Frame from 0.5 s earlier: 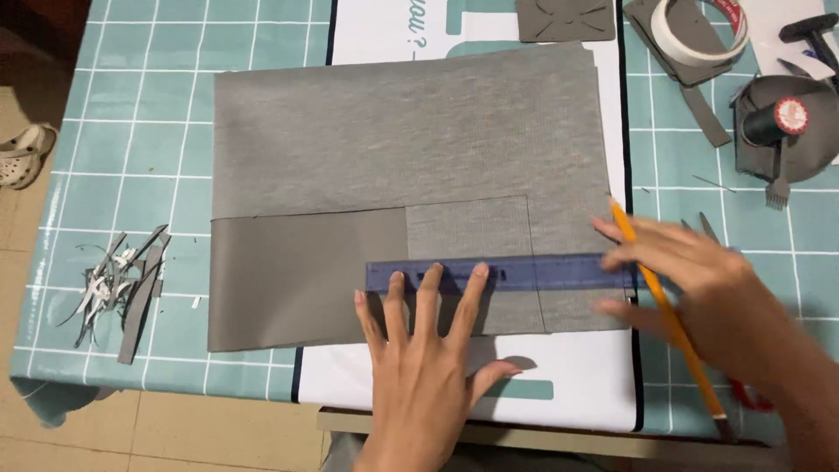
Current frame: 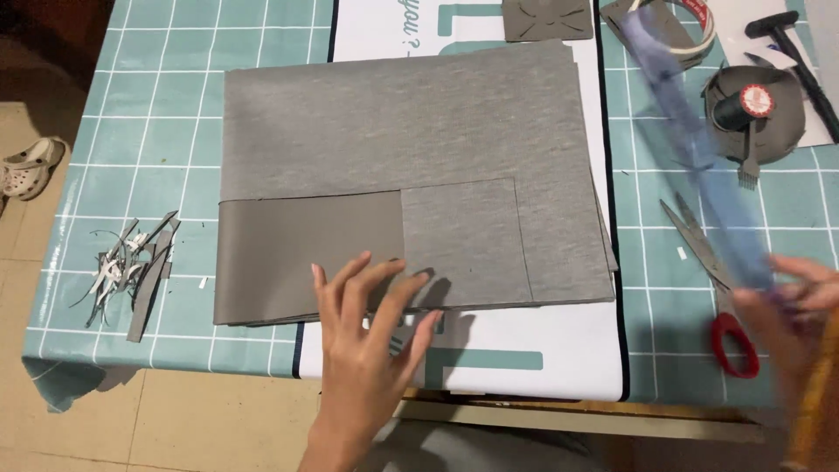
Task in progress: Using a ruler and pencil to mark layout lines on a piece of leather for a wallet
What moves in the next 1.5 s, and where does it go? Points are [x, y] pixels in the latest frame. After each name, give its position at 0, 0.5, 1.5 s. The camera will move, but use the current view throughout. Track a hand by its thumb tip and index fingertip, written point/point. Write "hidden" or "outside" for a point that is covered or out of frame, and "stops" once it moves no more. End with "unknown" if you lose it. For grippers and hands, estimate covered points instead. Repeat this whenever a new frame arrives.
blue transparent ruler: [711, 170] [463, 260] [454, 289]
orange pencil: [814, 393] [499, 383] [537, 351]
left hand: [433, 310]/[421, 277] [468, 284]/[447, 213] [466, 318]/[446, 214]
right hand: [730, 294]/[769, 269] [456, 357]/[486, 344] [496, 317]/[518, 322]

